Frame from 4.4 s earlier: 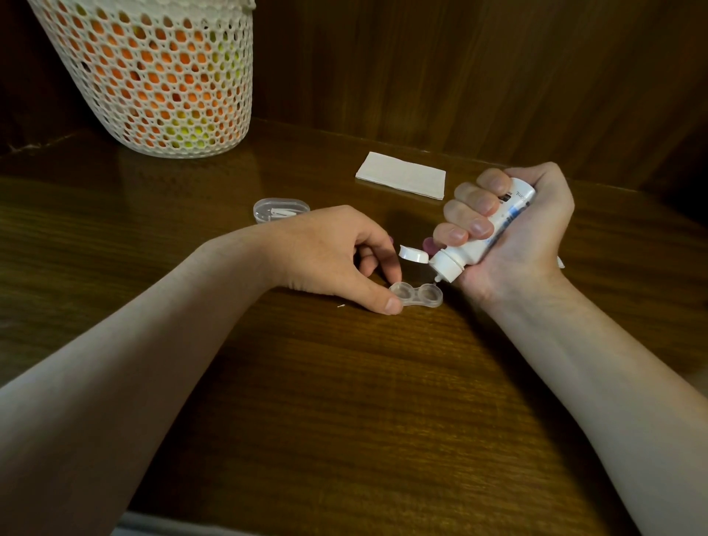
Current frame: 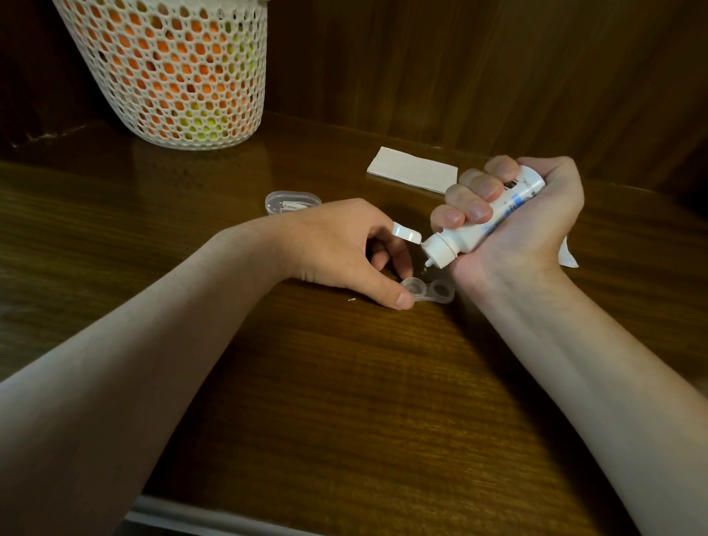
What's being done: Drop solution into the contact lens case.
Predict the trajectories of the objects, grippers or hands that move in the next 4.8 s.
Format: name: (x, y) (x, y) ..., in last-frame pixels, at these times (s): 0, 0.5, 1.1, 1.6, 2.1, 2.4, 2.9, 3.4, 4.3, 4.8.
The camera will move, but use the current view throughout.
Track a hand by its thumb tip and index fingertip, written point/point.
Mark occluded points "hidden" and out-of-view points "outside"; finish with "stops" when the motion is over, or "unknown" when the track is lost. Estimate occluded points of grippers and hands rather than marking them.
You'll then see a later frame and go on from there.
white flip-top lens solution bottle: hidden hidden (509, 203) (504, 197) (501, 201) (501, 201) (493, 204) (488, 209) stops

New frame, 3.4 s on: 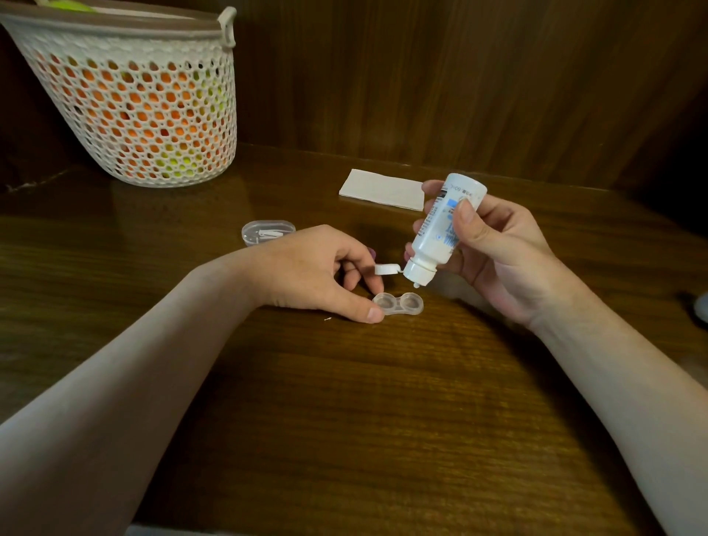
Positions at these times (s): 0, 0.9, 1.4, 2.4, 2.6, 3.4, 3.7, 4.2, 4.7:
white flip-top lens solution bottle: (444, 225) (445, 228) (443, 229) (450, 211) (443, 218) (415, 232) stops
left hand: (377, 310)/(380, 294) (377, 311)/(380, 293) (377, 309)/(379, 293) (377, 310)/(380, 292) (378, 309)/(379, 294) (372, 313)/(355, 292) (376, 314)/(370, 289) (375, 312)/(364, 287) (371, 311)/(359, 289)
right hand: (448, 209)/(423, 196) (451, 212)/(428, 199) (450, 216)/(427, 200) (452, 203)/(434, 180) (447, 209)/(425, 183) (421, 230)/(400, 208) stops

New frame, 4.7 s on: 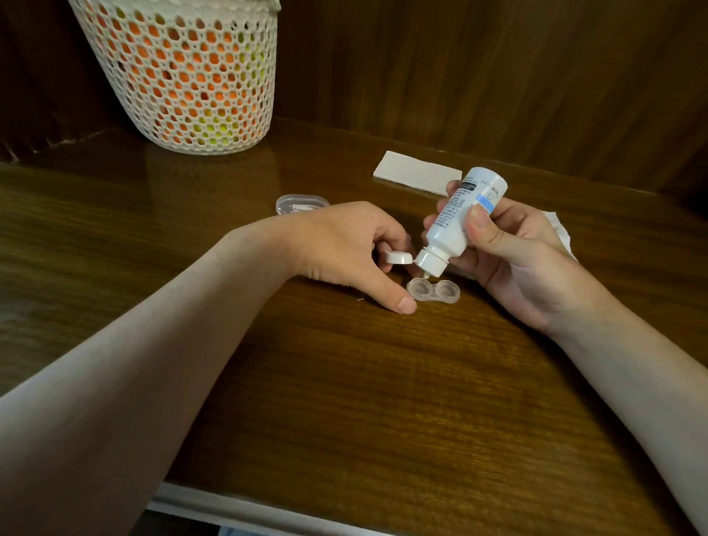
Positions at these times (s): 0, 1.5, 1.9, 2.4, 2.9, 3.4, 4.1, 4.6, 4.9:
white flip-top lens solution bottle: (460, 219) (507, 204) (500, 218) stops
left hand: (404, 295)/(392, 273) (419, 298)/(420, 273) stops
right hand: (470, 212)/(445, 192) (519, 195)/(493, 173) (512, 215)/(486, 191) (507, 214)/(479, 194) stops

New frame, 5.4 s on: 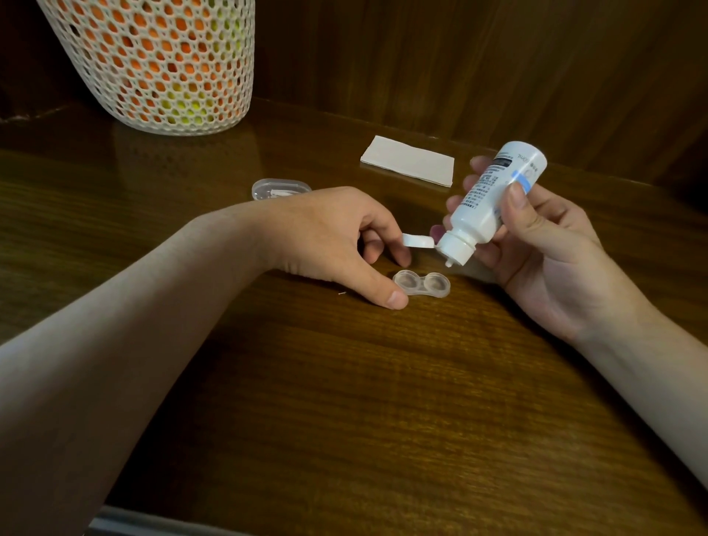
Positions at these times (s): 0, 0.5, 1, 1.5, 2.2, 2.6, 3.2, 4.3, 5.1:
white flip-top lens solution bottle: (492, 200) (485, 208) (480, 210) (482, 210) (497, 193) (471, 201) (466, 204) (465, 204) (486, 206)
left hand: (401, 290)/(407, 264) (403, 291)/(406, 264) (401, 289)/(408, 260) (401, 290)/(408, 261) (401, 291)/(410, 262) (397, 292)/(372, 263) (401, 292)/(379, 265) (402, 292)/(384, 266) (402, 290)/(408, 263)
right hand: (503, 194)/(472, 171) (501, 201)/(465, 184) (497, 200)/(466, 180) (499, 201)/(465, 181) (515, 181)/(479, 162) (482, 203)/(463, 173) (476, 204)/(454, 180) (475, 205)/(454, 176) (498, 199)/(467, 182)

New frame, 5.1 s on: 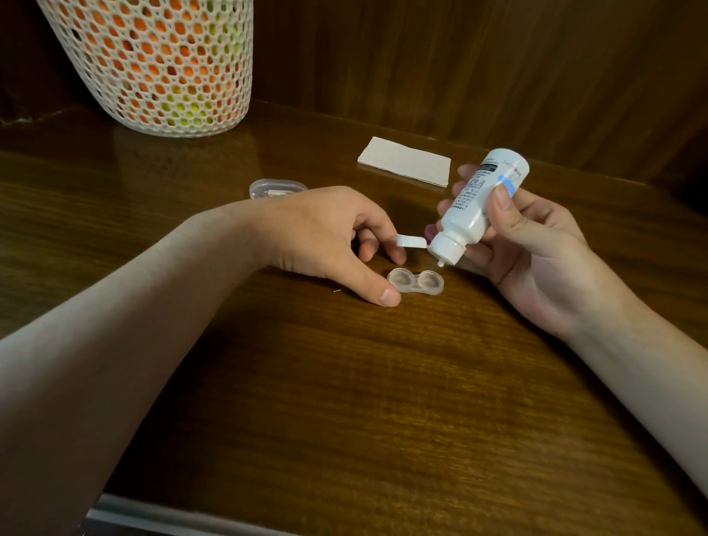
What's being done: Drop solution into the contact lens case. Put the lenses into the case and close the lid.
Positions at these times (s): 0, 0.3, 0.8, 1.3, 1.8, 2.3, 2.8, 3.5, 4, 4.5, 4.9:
white flip-top lens solution bottle: (479, 204) (474, 207) (471, 209) (499, 185) (578, 142) outside outside outside (628, 251) (674, 248) (674, 248)
left hand: (396, 287)/(403, 261) (396, 287)/(403, 261) (395, 288)/(405, 257) (398, 285)/(406, 251) (585, 144)/outside outside outside outside (559, 217)/(560, 222) (403, 188)/(427, 162) (394, 220)/(414, 205)
right hand: (490, 197)/(460, 181) (485, 199)/(456, 183) (484, 200)/(453, 185) (518, 170)/(479, 167) (653, 101)/(548, 129) outside/(594, 149) unknown

